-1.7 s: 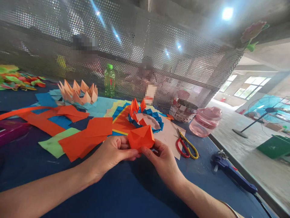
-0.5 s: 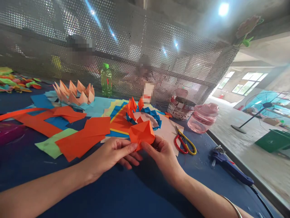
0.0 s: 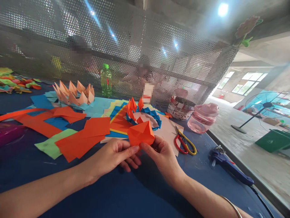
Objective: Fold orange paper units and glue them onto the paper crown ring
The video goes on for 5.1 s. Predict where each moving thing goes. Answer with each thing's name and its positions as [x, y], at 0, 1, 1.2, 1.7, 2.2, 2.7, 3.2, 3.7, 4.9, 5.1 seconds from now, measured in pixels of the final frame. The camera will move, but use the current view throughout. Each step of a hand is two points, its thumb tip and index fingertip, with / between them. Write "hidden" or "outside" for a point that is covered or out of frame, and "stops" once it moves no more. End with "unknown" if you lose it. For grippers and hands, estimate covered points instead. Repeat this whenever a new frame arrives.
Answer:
folded orange paper unit: [141, 134] [142, 136] [142, 136] [141, 135] [141, 134] [142, 134] [140, 134] [141, 133] [137, 141] [135, 141]
left hand: [142, 146]/[141, 157] [142, 150]/[141, 158] [143, 150]/[140, 160] [141, 147]/[138, 157] [141, 144]/[137, 154] [141, 145]/[135, 155] [141, 145]/[132, 153] [139, 143]/[131, 151] [137, 140]/[135, 143] [136, 138]/[136, 140]
right hand: [142, 143]/[141, 142] [139, 147]/[140, 154] [141, 146]/[138, 154] [144, 142]/[142, 152] [144, 141]/[147, 151] [145, 142]/[146, 150] [143, 143]/[143, 150] [144, 143]/[142, 149] [150, 142]/[146, 132] [145, 146]/[142, 139]

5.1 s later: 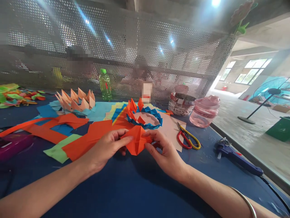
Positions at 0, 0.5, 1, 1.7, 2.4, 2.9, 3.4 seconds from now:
folded orange paper unit: [136, 140] [136, 138] [139, 138] [143, 135] [143, 134] [144, 137] [142, 150]
left hand: [137, 136]/[137, 139] [142, 148]/[141, 148] [141, 148]/[140, 150] [141, 147]/[142, 151] [140, 147]/[143, 150] [138, 139]/[142, 135] [138, 146]/[135, 140]
right hand: [147, 144]/[143, 137] [145, 145]/[144, 143] [144, 149]/[143, 149] [144, 146]/[141, 145] [146, 148]/[139, 146] [149, 144]/[152, 133] [147, 145]/[148, 134]

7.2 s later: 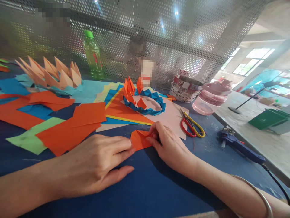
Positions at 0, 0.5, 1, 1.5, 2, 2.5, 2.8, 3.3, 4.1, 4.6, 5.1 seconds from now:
folded orange paper unit: [141, 140] [141, 139] [141, 141] [139, 141] [139, 141] [139, 144] [142, 152] [142, 151] [138, 148] [138, 146] [139, 145]
right hand: [151, 138]/[151, 136] [139, 145]/[150, 135] [150, 141]/[152, 131] [154, 143]/[151, 135] [154, 142]/[151, 136] [153, 141]/[146, 133] [153, 142]/[141, 138] [149, 140]/[142, 135] [145, 154]/[145, 158] [144, 156]/[149, 154] [150, 147]/[149, 152]

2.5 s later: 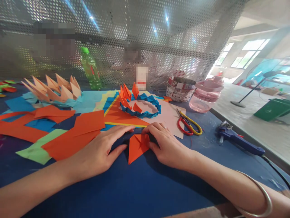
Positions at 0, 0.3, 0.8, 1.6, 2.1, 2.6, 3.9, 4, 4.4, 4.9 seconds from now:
folded orange paper unit: [137, 147] [140, 154] [138, 153] [135, 151] [135, 149] [136, 148] [134, 149] [134, 149] [133, 149] [132, 148]
left hand: [128, 145]/[135, 128] [125, 143]/[138, 139] [124, 156]/[136, 156] [131, 158]/[140, 154] [132, 154]/[139, 154] [133, 150]/[134, 154] [132, 147]/[126, 154] [131, 148]/[127, 153] [129, 146]/[136, 142] [123, 146]/[136, 138]
right hand: [151, 143]/[143, 136] [150, 144]/[138, 141] [146, 143]/[138, 138] [142, 156]/[143, 159] [142, 158]/[146, 155] [147, 149]/[147, 154] [146, 149]/[148, 151] [146, 149]/[148, 152] [146, 149]/[147, 146] [146, 150]/[139, 147]

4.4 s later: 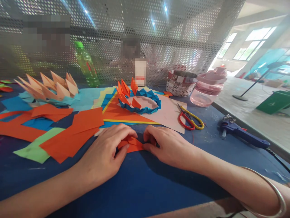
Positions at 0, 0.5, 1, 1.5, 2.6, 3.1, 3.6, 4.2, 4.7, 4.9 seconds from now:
left hand: [129, 143]/[136, 139] [122, 142]/[135, 135] [131, 162]/[130, 158] unknown
right hand: [146, 145]/[148, 143] [147, 146]/[139, 143] [147, 145]/[139, 148] [145, 145]/[138, 149] [141, 140]/[136, 139] [135, 138]/[133, 137] [142, 136]/[132, 136] [140, 148]/[136, 147] [137, 153]/[139, 159] [137, 155]/[140, 158]

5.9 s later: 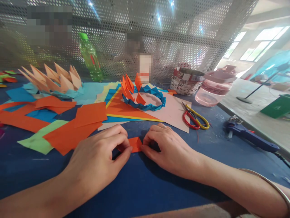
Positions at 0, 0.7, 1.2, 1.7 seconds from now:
left hand: [128, 145]/[125, 151] [129, 144]/[124, 151] [125, 145]/[131, 137] [124, 148]/[131, 153]
right hand: [143, 146]/[147, 149] [144, 147]/[148, 144] [147, 146]/[146, 142] [147, 145]/[136, 140]

